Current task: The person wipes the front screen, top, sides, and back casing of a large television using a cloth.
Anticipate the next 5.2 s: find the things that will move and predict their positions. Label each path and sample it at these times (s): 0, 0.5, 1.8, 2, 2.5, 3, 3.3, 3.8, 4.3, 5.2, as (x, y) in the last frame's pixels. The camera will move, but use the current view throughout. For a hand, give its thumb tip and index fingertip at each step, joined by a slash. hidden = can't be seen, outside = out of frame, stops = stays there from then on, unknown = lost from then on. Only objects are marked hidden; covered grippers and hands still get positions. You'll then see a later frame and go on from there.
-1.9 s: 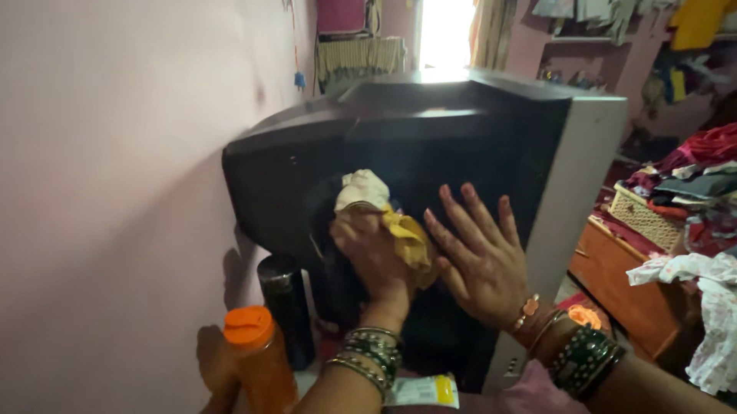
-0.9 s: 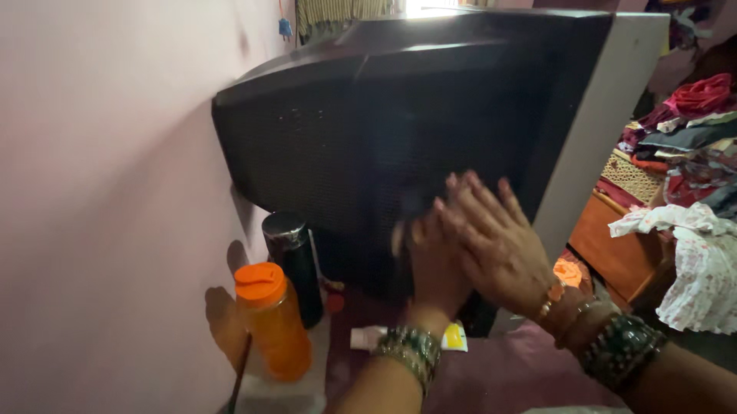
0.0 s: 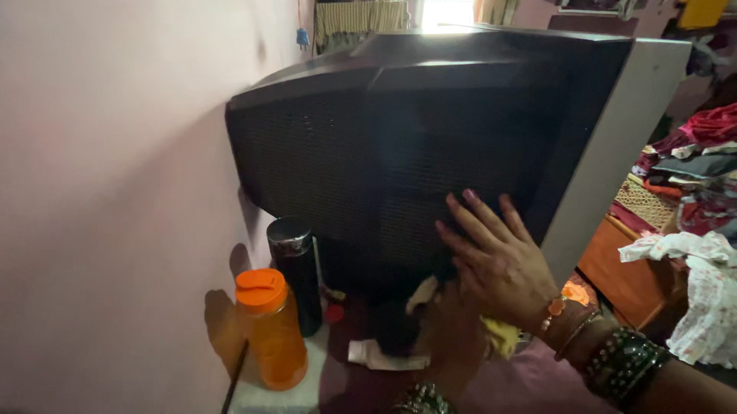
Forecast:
yellow and white cloth: (455, 320) (424, 257) (416, 292) (417, 249) (387, 186) (364, 187) (369, 82) (379, 55) (342, 78) (406, 41)
left hand: (484, 272)/(461, 250) (478, 233)/(443, 217) (484, 234)/(444, 209) (463, 191)/(422, 176) (417, 163)/(390, 156) (377, 159)/(364, 160) (408, 62)/(388, 49) (396, 61)/(385, 49) (448, 33)/(447, 37) (412, 57)/(430, 30)
right hand: (457, 257)/(439, 221) (433, 244)/(422, 194) (435, 286)/(421, 239) (449, 224)/(435, 181) (435, 208)/(426, 156) (397, 164)/(395, 97) (393, 58)/outside (405, 55)/outside outside (465, 3)/outside

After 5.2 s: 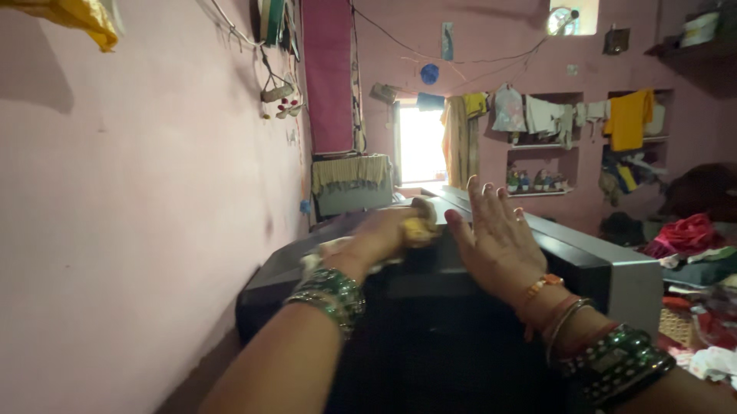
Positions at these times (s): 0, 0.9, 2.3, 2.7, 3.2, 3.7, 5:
yellow and white cloth: (403, 232) (401, 226) (463, 244) (393, 206) (405, 211) (453, 257) (455, 264)
left hand: (410, 246)/(423, 222) (412, 234)/(416, 229) (460, 239)/(482, 232) (410, 209)/(416, 206) (426, 205)/(422, 212) (454, 239)/(463, 235) (453, 261)/(466, 241)
right hand: (452, 214)/(479, 180) (478, 242)/(478, 227) (426, 183)/(430, 194) (434, 185)/(438, 187) (428, 191)/(431, 198) (417, 191)/(415, 191) (422, 200)/(405, 191)

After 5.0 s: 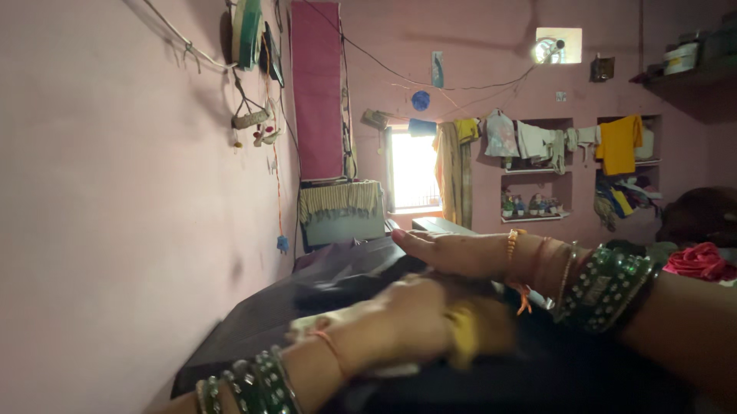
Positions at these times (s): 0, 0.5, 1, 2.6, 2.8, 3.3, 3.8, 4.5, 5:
yellow and white cloth: (455, 334) (392, 246) (381, 271) (313, 280) (333, 279) (338, 275) (442, 298) (397, 284) (360, 252)
left hand: (451, 329)/(468, 301) (422, 244)/(411, 255) (395, 258)/(409, 259) (322, 280)/(333, 262) (341, 295)/(348, 271) (344, 286)/(352, 282) (470, 319)/(482, 306) (477, 297)/(482, 287) (374, 242)/(374, 254)
right hand: (411, 250)/(392, 235) (420, 224)/(412, 236) (421, 218)/(421, 225) (425, 234)/(410, 219) (414, 223)/(404, 221) (411, 227)/(400, 223) (418, 233)/(413, 228) (421, 215)/(420, 220) (422, 226)/(424, 232)

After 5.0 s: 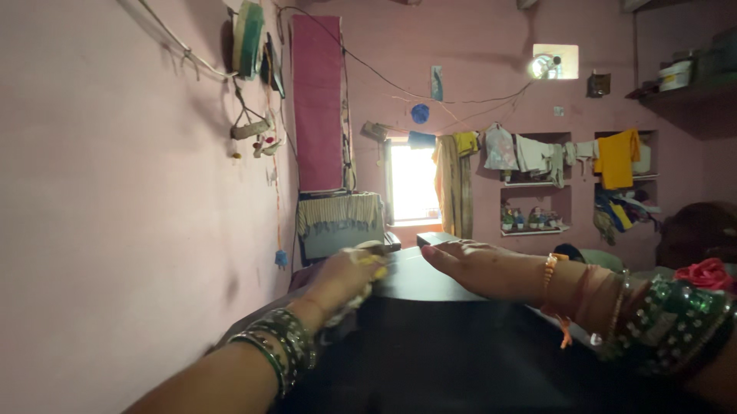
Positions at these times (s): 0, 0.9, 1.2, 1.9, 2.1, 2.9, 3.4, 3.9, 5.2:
yellow and white cloth: (363, 273) (360, 265) (397, 278) (321, 287) (340, 320) (378, 335) (336, 320) (273, 326) (316, 339)
left hand: (378, 263)/(377, 274) (374, 258)/(375, 258) (429, 257)/(439, 256) (335, 283)/(327, 273) (369, 308)/(360, 289) (396, 345)/(389, 340) (357, 327)/(363, 300) (300, 333)/(305, 308) (334, 311)/(347, 296)
right hand: (432, 248)/(431, 252) (416, 256)/(414, 248) (453, 282)/(412, 266) (394, 285)/(388, 262) (378, 286)/(368, 273) (383, 274)/(362, 244) (392, 272)/(365, 254) (360, 296)/(341, 268) (327, 269)/(325, 250)

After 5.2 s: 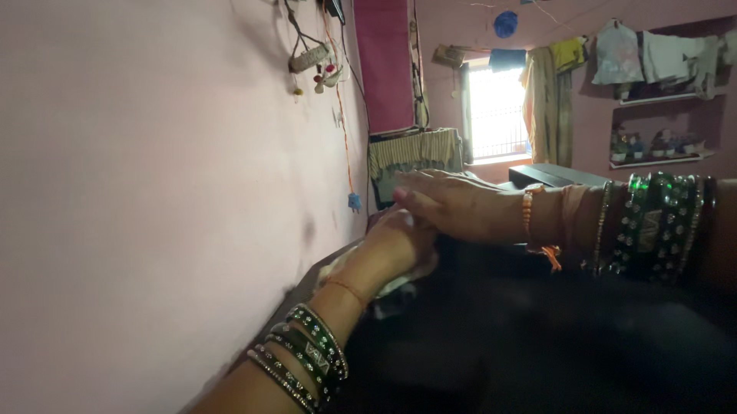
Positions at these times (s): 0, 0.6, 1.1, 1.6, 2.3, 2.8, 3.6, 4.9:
yellow and white cloth: (397, 279) (368, 298) (367, 297) (372, 246) (400, 238) (352, 235) (415, 268) (403, 239)
left hand: (416, 252)/(429, 236) (403, 252)/(414, 237) (395, 260)/(404, 247) (373, 246)/(389, 230) (427, 217)/(432, 217) (351, 242)/(354, 228) (437, 279)/(440, 260) (410, 241)/(428, 237)
right hand: (406, 205)/(402, 184) (390, 259)/(384, 219) (388, 221)/(399, 199) (401, 198)/(413, 196) (428, 202)/(430, 190) (412, 220)/(423, 209) (448, 179)/(437, 200) (484, 193)/(475, 188)

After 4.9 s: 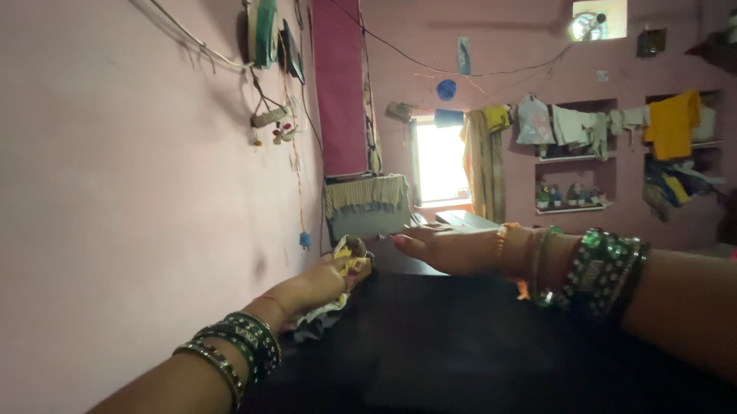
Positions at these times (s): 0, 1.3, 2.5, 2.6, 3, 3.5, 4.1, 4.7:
yellow and white cloth: (346, 276) (438, 325) (545, 301) (583, 313) (581, 277) (566, 266) (618, 299) (587, 287)
left hand: (351, 278)/(367, 275) (506, 330)/(501, 326) (571, 297)/(544, 292) (611, 306)/(577, 295) (586, 247)/(565, 246) (595, 258)/(542, 231) (653, 312)/(565, 243) (612, 300)/(555, 250)
right hand: (402, 240)/(401, 236) (374, 234)/(382, 251) (500, 234)/(477, 283) (520, 247)/(488, 297) (477, 259)/(448, 223) (480, 231)/(465, 204) (528, 238)/(458, 259) (470, 257)/(428, 242)

